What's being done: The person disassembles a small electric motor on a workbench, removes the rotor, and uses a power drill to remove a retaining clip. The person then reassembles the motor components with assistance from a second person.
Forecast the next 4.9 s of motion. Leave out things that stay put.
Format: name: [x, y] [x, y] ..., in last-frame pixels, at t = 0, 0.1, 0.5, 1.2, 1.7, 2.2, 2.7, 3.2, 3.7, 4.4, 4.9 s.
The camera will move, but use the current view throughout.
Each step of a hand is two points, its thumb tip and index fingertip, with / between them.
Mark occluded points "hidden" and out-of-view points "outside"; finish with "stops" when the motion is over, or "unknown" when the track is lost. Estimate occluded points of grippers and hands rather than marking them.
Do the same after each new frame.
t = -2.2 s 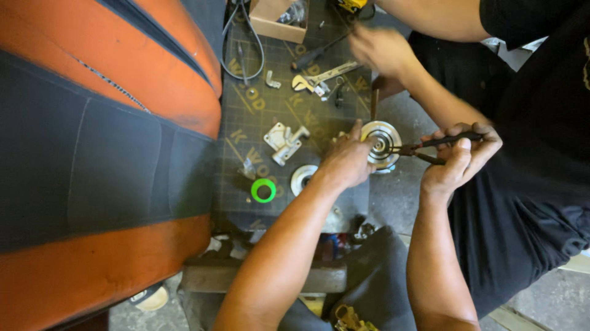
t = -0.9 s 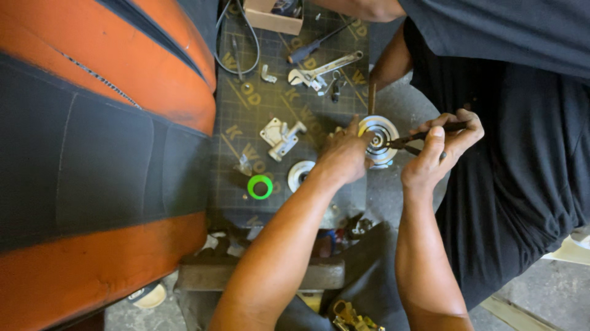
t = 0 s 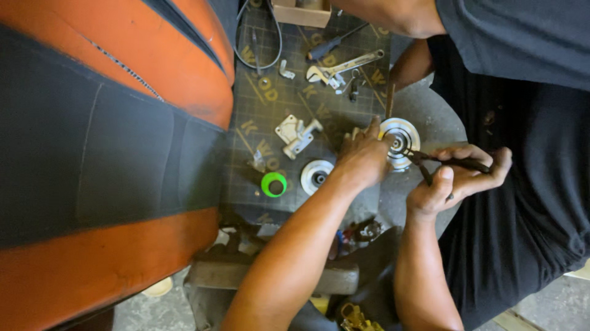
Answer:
black snap-ring pliers: [433, 164] [433, 162] [433, 161] [433, 156] [435, 153] [431, 151] [436, 144] [433, 134] [436, 140] [407, 205] [402, 210]
left hand: [387, 165]/[392, 135] [389, 166]/[392, 135] [387, 167]/[390, 135] [387, 170]/[393, 136] [385, 169]/[391, 136] [385, 171]/[391, 138] [383, 173]/[390, 140] [385, 173]/[391, 137] [383, 168]/[389, 138] [383, 170]/[396, 151] [376, 157]/[390, 151]
right hand: [445, 168]/[498, 154] [443, 170]/[506, 156] [445, 163]/[506, 151] [456, 150]/[482, 137] [459, 146]/[482, 134] [472, 146]/[475, 144] [459, 132]/[461, 135] [453, 110]/[454, 118] [464, 117]/[462, 125] [418, 154]/[416, 148] [398, 158]/[402, 152]

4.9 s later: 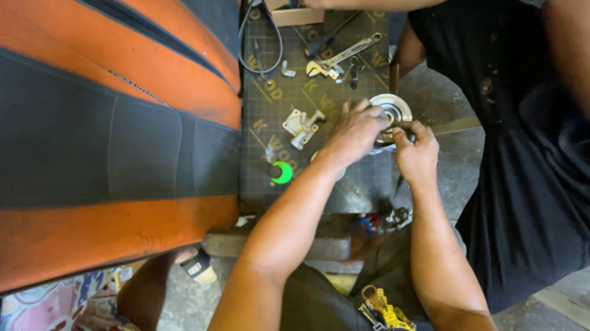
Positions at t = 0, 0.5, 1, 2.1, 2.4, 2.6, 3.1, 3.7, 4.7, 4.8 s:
black snap-ring pliers: [400, 181] [362, 178] [350, 187] stops
left hand: [374, 133]/[388, 125] [324, 147]/[325, 140] [319, 160]/[317, 157] [378, 120]/[363, 119] [378, 118]/[364, 116] [378, 117]/[371, 116] [381, 119]/[368, 123] [374, 77]/[340, 69] [370, 94]/[359, 122] [371, 93]/[358, 122]
right hand: [397, 131]/[401, 126] [341, 169]/[346, 165] [327, 172]/[349, 160] [401, 120]/[406, 119] [397, 119]/[403, 121] [394, 118]/[403, 121] [391, 121]/[409, 122] [427, 87]/[438, 93] [407, 96]/[402, 118] [406, 97]/[402, 118]

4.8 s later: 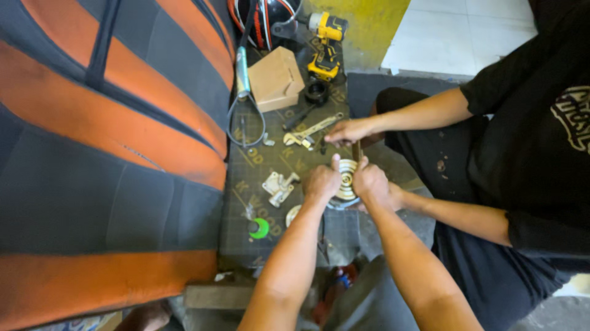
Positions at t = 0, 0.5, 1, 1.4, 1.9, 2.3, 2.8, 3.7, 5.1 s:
left hand: [336, 156]/[329, 177] [324, 128]/[308, 126] [334, 157]/[329, 177] [329, 156]/[328, 177] [328, 159]/[327, 178] [324, 153]/[328, 161] [333, 162]/[330, 169] [337, 135]/[317, 132] [315, 149]/[319, 161]
right hand: [365, 158]/[366, 174] [384, 139]/[400, 139] [364, 164]/[365, 174] [362, 161]/[363, 175] [361, 164]/[363, 176] [361, 159]/[359, 173] [360, 179]/[365, 185] [394, 145]/[403, 145] [352, 155]/[356, 158]

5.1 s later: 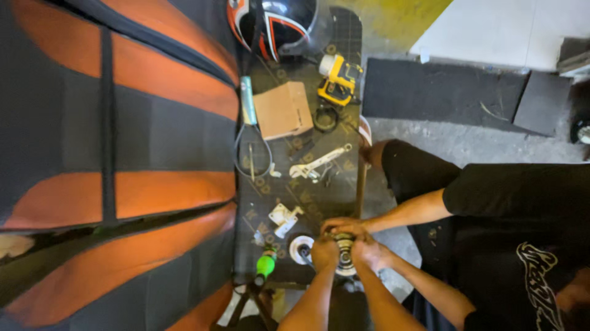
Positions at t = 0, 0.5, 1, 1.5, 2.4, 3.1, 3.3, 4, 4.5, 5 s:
silver-faced black pulley rotor: [345, 255] [348, 240] [348, 239] [340, 268] [312, 328] [264, 270] [263, 273] [254, 280] [259, 268] [258, 270]
round silver clutch plate: [302, 250] [302, 250] [302, 250] [302, 250] [302, 250] [302, 250] [302, 250] [324, 226] [312, 238] [311, 237]
left hand: [327, 234]/[329, 239] [335, 220]/[335, 225] [331, 217]/[332, 221] [317, 253]/[319, 249] [303, 292]/[310, 285] [255, 238]/[263, 235] [254, 240]/[262, 234] [246, 248]/[253, 243] [248, 240]/[254, 235] [248, 242]/[254, 235]
right hand: [360, 231]/[363, 229] [364, 219]/[367, 220] [363, 227]/[366, 227] [361, 248]/[360, 242] [342, 311]/[340, 300] [334, 274]/[338, 264] [341, 272]/[341, 262] [317, 257]/[324, 254] [302, 275]/[304, 262] [302, 267]/[310, 255]

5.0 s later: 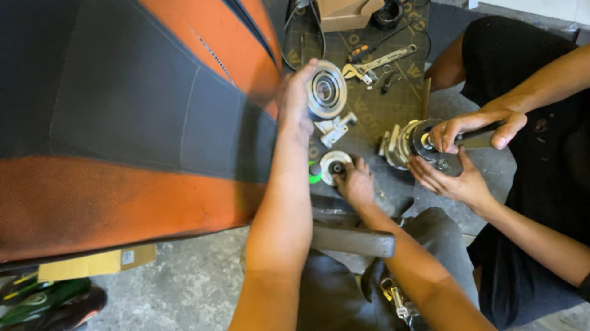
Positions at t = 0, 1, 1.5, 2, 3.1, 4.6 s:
silver-faced black pulley rotor: [324, 89] [324, 91] [327, 91] [332, 91] [353, 102] [348, 89]
round silver clutch plate: [336, 168] [362, 158] [348, 159] [344, 187] stops
left hand: [313, 61]/[315, 68] [313, 61]/[312, 67] [317, 63]/[315, 66] [323, 61]/[324, 64] [348, 70]/[347, 80] [341, 56]/[344, 62]
right hand: [335, 178]/[345, 166] [375, 149]/[357, 143] [351, 155]/[355, 153] [361, 153]/[377, 144] [497, 170]/[464, 145] [458, 80]/[472, 67]

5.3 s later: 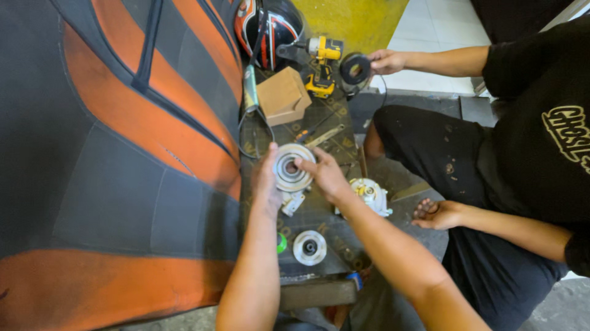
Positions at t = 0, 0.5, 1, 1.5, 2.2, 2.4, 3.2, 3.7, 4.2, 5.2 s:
silver-faced black pulley rotor: [293, 167] [275, 172] [274, 172] [272, 169] [272, 175] [274, 173] [276, 169] [296, 174] [280, 150] [273, 168]
left hand: [272, 146]/[282, 150] [248, 152]/[267, 155] [248, 151]/[266, 157] [243, 149]/[263, 149] [241, 156]/[260, 149] [233, 160]/[259, 149] [246, 156]/[266, 150] [282, 164]/[284, 166] [266, 142]/[275, 146] [256, 157]/[261, 164]
right hand: [300, 157]/[295, 152] [317, 150]/[322, 137] [345, 146]/[346, 156] [329, 174]/[329, 167] [327, 227]/[324, 222] [330, 221]/[326, 216] [357, 131]/[364, 127] [361, 120]/[372, 109] [371, 113]/[374, 109] [351, 140]/[353, 138]

